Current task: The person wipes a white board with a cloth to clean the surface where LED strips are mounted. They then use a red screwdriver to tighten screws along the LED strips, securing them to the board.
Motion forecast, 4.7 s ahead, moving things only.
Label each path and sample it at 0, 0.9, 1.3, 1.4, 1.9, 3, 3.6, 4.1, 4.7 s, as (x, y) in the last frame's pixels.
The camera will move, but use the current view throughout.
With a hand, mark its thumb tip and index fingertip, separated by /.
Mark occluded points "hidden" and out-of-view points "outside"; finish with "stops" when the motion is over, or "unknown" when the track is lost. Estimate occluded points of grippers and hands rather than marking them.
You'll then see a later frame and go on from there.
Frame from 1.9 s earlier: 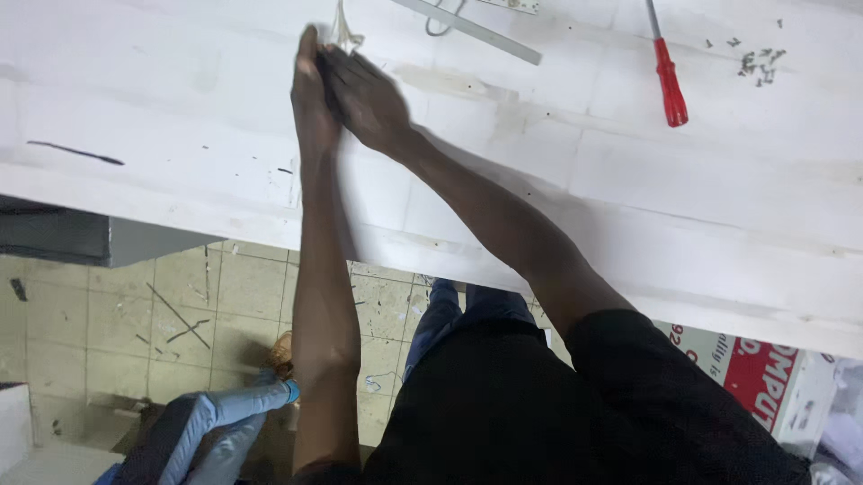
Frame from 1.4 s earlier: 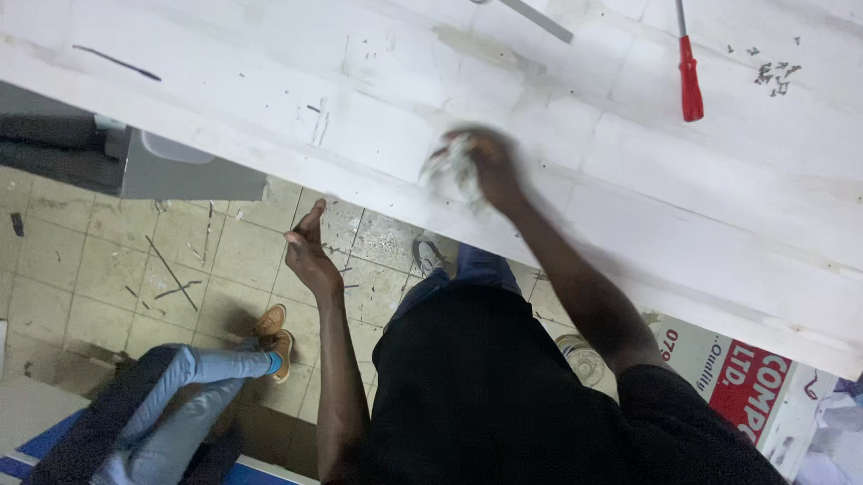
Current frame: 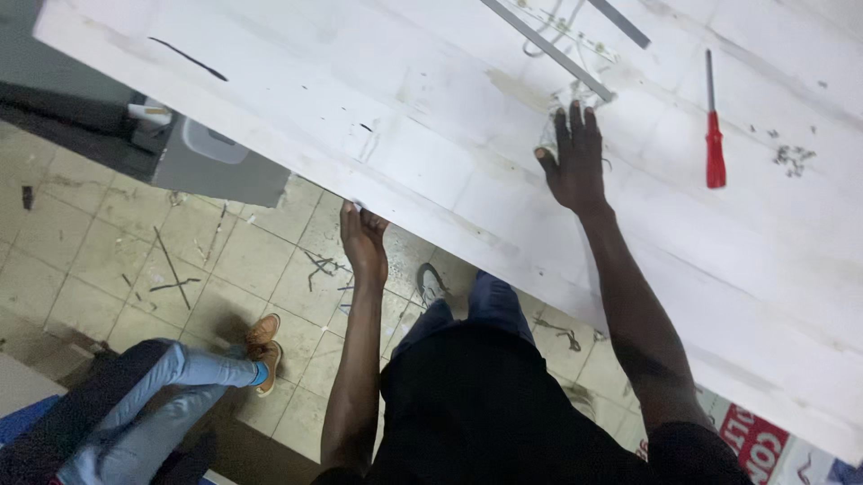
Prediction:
white frayed cloth: (566, 115) (475, 165) (605, 120) (558, 119) (495, 142) (674, 67) (470, 269) (551, 159) (405, 129)
left hand: (348, 210)/(349, 198) (303, 274)/(326, 254) (355, 222)/(366, 208) (360, 224)/(372, 212) (360, 238)/(369, 222) (516, 220)/(499, 189) (484, 207)/(487, 186) (422, 254)/(431, 237) (336, 245)/(341, 231)
right hand: (529, 148)/(554, 103) (504, 144)/(499, 119) (575, 153)/(592, 119) (535, 157)/(540, 125) (497, 147)/(497, 117) (660, 82)/(676, 37) (491, 287)/(467, 272) (561, 167)/(563, 128) (435, 151)/(422, 107)

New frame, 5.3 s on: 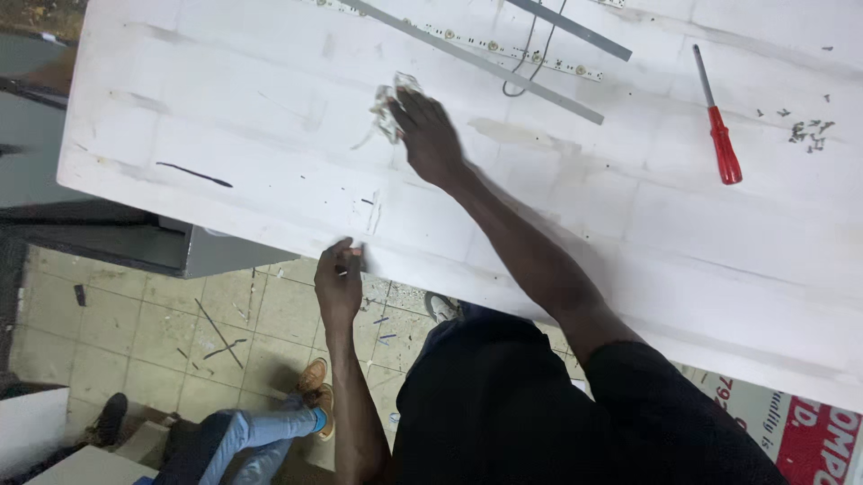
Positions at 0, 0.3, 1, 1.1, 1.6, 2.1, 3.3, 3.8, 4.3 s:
white frayed cloth: (392, 108) (363, 35) (519, 107) (530, 105) (514, 104) (485, 47) (650, 232) (672, 185) (420, 196)
long gray strip: (452, 50) (452, 50) (452, 50) (452, 50) outside outside outside stops
left hand: (357, 255)/(353, 248) (356, 259)/(352, 248) (422, 126)/(397, 110) (429, 99)/(402, 74) (437, 26)/(416, 0) outside outside (368, 90)/(361, 61) (402, 154)/(383, 111)
right hand: (400, 134)/(383, 95) (371, 54)/(352, 16) (526, 140)/(511, 119) (535, 134)/(524, 114) (467, 138)/(498, 103) (454, 74)/(459, 40) (620, 227)/(638, 217) (639, 174)/(685, 161) (407, 230)/(405, 199)

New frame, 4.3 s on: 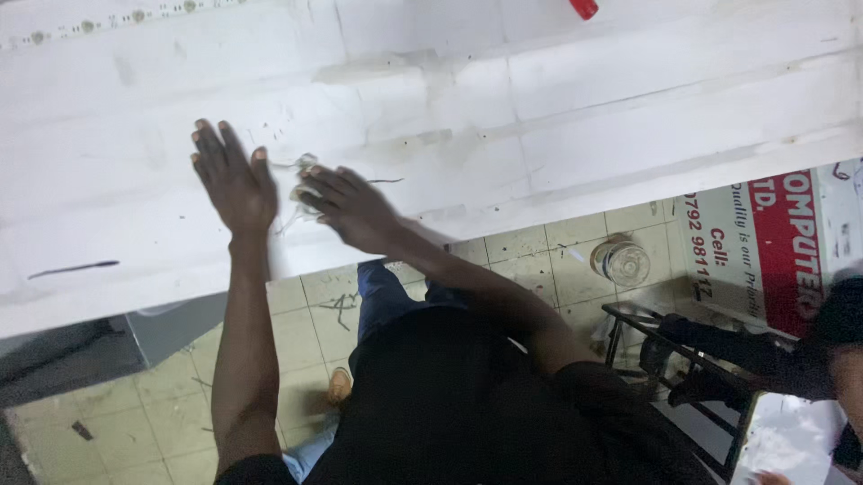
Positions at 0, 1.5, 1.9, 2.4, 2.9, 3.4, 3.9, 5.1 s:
white frayed cloth: (307, 186) (135, 339) (345, 163) (534, 41) stops
red screwdriver: (584, 7) (584, 7) (584, 7) (584, 7) outside outside outside outside
left hand: (264, 153)/(222, 119) (71, 434)/(90, 398) (199, 262)/(222, 234) (315, 101)/(314, 104) outside outside outside outside
right hand: (316, 224)/(296, 196) (175, 302)/(162, 296) (379, 134)/(362, 124) (578, 24)/(579, 7) outside outside outside outside

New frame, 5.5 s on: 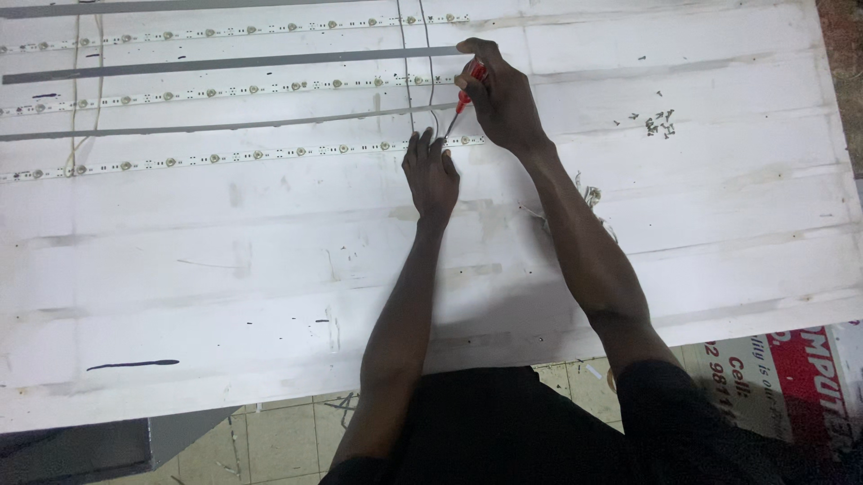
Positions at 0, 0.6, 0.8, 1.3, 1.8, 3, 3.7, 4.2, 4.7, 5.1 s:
red screwdriver: (464, 98) (458, 94) (455, 103) (452, 117) (438, 104) (456, 98) (446, 123) (451, 119) (455, 119) (444, 109)
left hand: (447, 148)/(446, 131) (448, 158)/(440, 117) (450, 160)/(445, 125) (453, 153)/(447, 130) (443, 154)/(447, 132) (446, 162)/(453, 147) (450, 155)/(459, 139) (452, 157)/(458, 146) (453, 152)/(459, 141) (453, 153)/(455, 149)
right hand: (461, 81)/(461, 56) (447, 56)/(434, 31) (463, 76)/(440, 60) (450, 92)/(437, 90) (432, 60)/(412, 69) (449, 54)/(440, 40) (441, 98)/(433, 97) (451, 96)/(440, 89) (459, 95)/(451, 88) (447, 64)/(452, 60)

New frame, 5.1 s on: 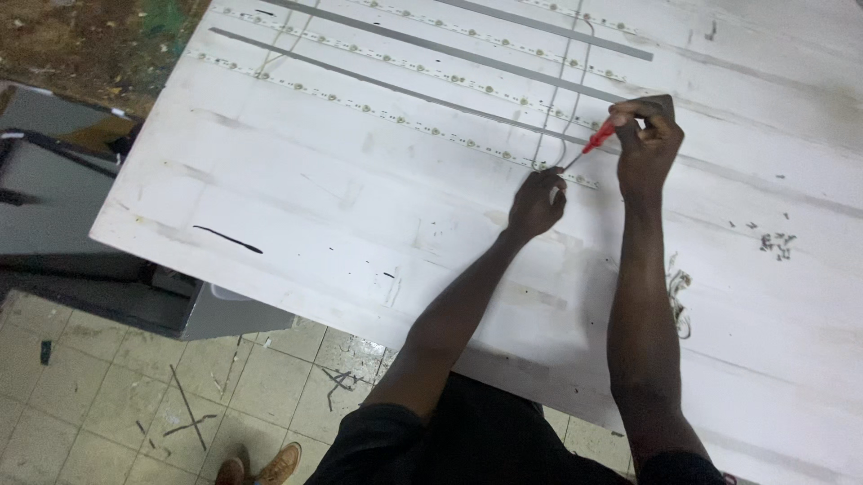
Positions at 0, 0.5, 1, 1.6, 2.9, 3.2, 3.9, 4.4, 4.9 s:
left hand: (573, 187)/(578, 184) (566, 189)/(575, 179) (571, 186)/(580, 166) (570, 187)/(577, 174) (565, 180)/(569, 154) (567, 178)/(572, 157) stops
right hand: (617, 104)/(622, 104) (638, 124)/(637, 123) (633, 79)/(631, 72) (634, 114)/(645, 118) (611, 111)/(604, 103) (610, 99)/(608, 93) (613, 130)/(607, 127) (632, 128)/(623, 115) (614, 132)/(609, 126)

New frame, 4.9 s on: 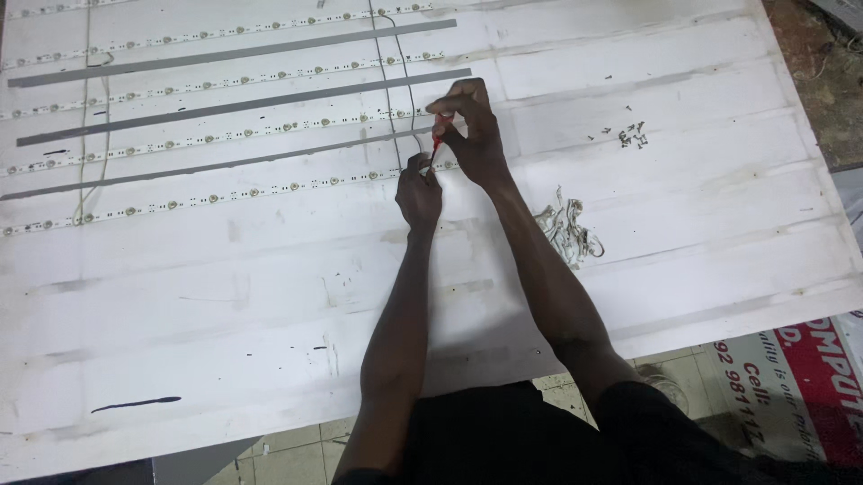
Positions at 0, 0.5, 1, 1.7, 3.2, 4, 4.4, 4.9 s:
red screwdriver: (438, 137) (441, 135) (428, 153) (430, 135) (451, 142) (452, 134) (452, 136) (472, 141)
right hand: (435, 118)/(426, 115) (439, 112)/(438, 102) (421, 147)/(416, 134) (436, 118)/(418, 106) (462, 118)/(456, 99) (481, 91)/(458, 83) (474, 91)/(458, 85) (492, 104)/(495, 99)

